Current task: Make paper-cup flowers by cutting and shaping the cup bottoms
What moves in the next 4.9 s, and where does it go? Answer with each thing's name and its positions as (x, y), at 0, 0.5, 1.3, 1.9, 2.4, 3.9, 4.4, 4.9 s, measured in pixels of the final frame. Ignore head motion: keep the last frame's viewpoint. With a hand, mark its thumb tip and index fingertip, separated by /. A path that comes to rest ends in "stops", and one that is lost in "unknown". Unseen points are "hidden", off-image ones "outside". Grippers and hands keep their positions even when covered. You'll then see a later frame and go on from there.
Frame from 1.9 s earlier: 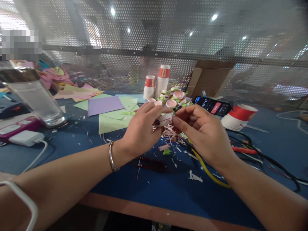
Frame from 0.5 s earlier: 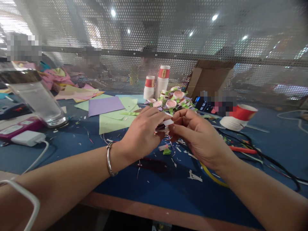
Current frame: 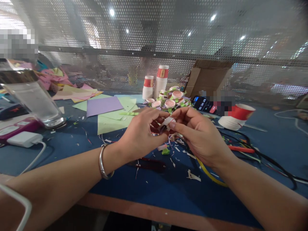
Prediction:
left hand: (166, 133)/(173, 119) (174, 131)/(173, 113) (170, 129)/(167, 118) (171, 128)/(168, 121) (166, 123)/(168, 117) (171, 129)/(170, 119) (166, 124)/(169, 116) (167, 125)/(166, 115)
right hand: (169, 121)/(172, 117) (167, 124)/(175, 119) (161, 130)/(170, 123) (159, 133)/(169, 124) (162, 132)/(170, 122) (166, 130)/(173, 125) (168, 124)/(171, 121) (168, 125)/(168, 122)

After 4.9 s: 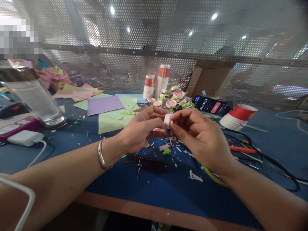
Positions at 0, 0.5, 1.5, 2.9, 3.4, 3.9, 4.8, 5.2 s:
white paper-cup bottom with purple paper tabs: (168, 121) (165, 122) (164, 118) (171, 115) (170, 116) (169, 118) (164, 112) (165, 112)
left hand: (169, 124)/(168, 115) (166, 122)/(164, 114) (169, 119)/(158, 115) (172, 117)/(161, 122) (172, 116)/(162, 123) (170, 117)/(162, 124) (157, 105)/(160, 105) (159, 103)/(173, 112)
right hand: (170, 125)/(170, 121) (180, 119)/(184, 116) (169, 124)/(173, 115) (172, 127)/(172, 107) (171, 128)/(170, 109) (170, 129)/(169, 111) (173, 119)/(171, 112) (173, 118)/(171, 113)

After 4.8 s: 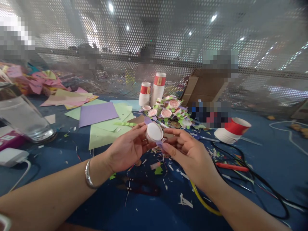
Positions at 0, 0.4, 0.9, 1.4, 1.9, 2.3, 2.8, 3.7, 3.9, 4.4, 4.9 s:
white paper-cup bottom with purple paper tabs: (155, 133) (156, 134) (151, 137) (152, 139) (155, 141) (157, 147) (162, 160) (160, 162) (161, 163) (155, 144) (150, 135)
left hand: (148, 125)/(151, 125) (150, 124)/(164, 133) (150, 131)/(155, 132) (159, 138)/(159, 134) (162, 144)/(161, 142) (162, 150)/(160, 156) (171, 163)/(166, 161) (171, 159)/(164, 163) (171, 159)/(163, 163) (162, 140)/(156, 141) (154, 132)/(151, 131)
right hand: (163, 144)/(162, 132) (163, 143)/(163, 134) (160, 147)/(161, 137) (161, 146)/(163, 138) (159, 147)/(163, 144) (167, 143)/(166, 140) (165, 143)/(166, 148) (166, 143)/(167, 153) (165, 145)/(167, 153) (165, 141)/(165, 149) (159, 151)/(163, 158)

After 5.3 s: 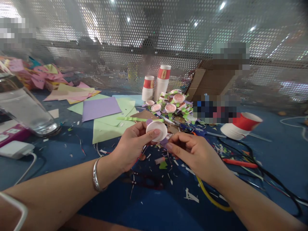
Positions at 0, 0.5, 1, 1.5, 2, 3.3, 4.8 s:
white paper-cup bottom with purple paper tabs: (157, 132) (155, 130) (156, 132) (158, 134) (160, 136) (152, 124) (150, 147)
small dark thread snips: (146, 181) (146, 181) (146, 181) (146, 181) (146, 181) (140, 180) (171, 135)
left hand: (163, 129)/(157, 129) (162, 127)/(156, 128) (163, 128)/(157, 129) (165, 131)/(161, 131) (170, 140)/(163, 133) (152, 122)/(153, 126) (157, 137)/(159, 135)
right hand: (164, 145)/(167, 151) (164, 143)/(167, 150) (164, 142)/(165, 147) (160, 146)/(165, 148) (162, 147)/(167, 152) (149, 188)/(145, 183) (173, 146)/(168, 137)

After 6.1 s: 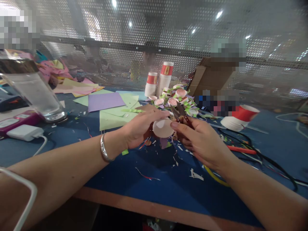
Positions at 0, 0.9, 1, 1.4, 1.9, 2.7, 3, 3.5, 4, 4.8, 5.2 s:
white paper-cup bottom with purple paper tabs: hidden (155, 115) (155, 115) (158, 119) (160, 122) (159, 118) (163, 119) (164, 118) (163, 113) (163, 121) (159, 113)
small dark thread snips: (182, 116) (168, 128) (168, 128) (169, 129) (170, 128) (176, 123) (178, 123) (180, 123) (185, 122) (187, 120) (180, 116)
right hand: (168, 122)/(175, 127) (167, 130)/(174, 140) (167, 131)/(173, 141) (167, 130)/(175, 143) (167, 132)/(177, 144) (167, 129)/(172, 133) (169, 128)/(171, 126) (172, 126)/(174, 125) (174, 124)/(177, 125) (178, 122)/(178, 124) (182, 114)/(180, 124)

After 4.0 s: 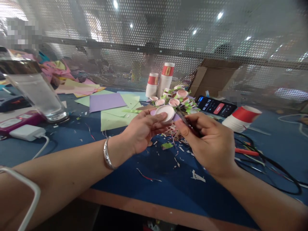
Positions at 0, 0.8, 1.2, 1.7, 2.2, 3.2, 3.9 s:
white paper-cup bottom with purple paper tabs: (165, 114) (164, 122) (160, 114) (159, 113) (161, 114) (163, 113) (165, 115)
small dark thread snips: (187, 123) (188, 121) (182, 117) (178, 117) (179, 118) (183, 115) (183, 116)
left hand: (167, 115)/(161, 112) (174, 129)/(169, 125) (166, 120)/(159, 117) (164, 117)/(159, 116) (165, 118)/(160, 118) (166, 115)/(172, 109) (166, 117)/(177, 112)
right hand: (176, 125)/(179, 126) (180, 123)/(179, 125) (184, 115)/(181, 125) (178, 119)/(178, 128) (179, 120)/(180, 130) (182, 116)/(183, 130) (180, 118)/(183, 129)

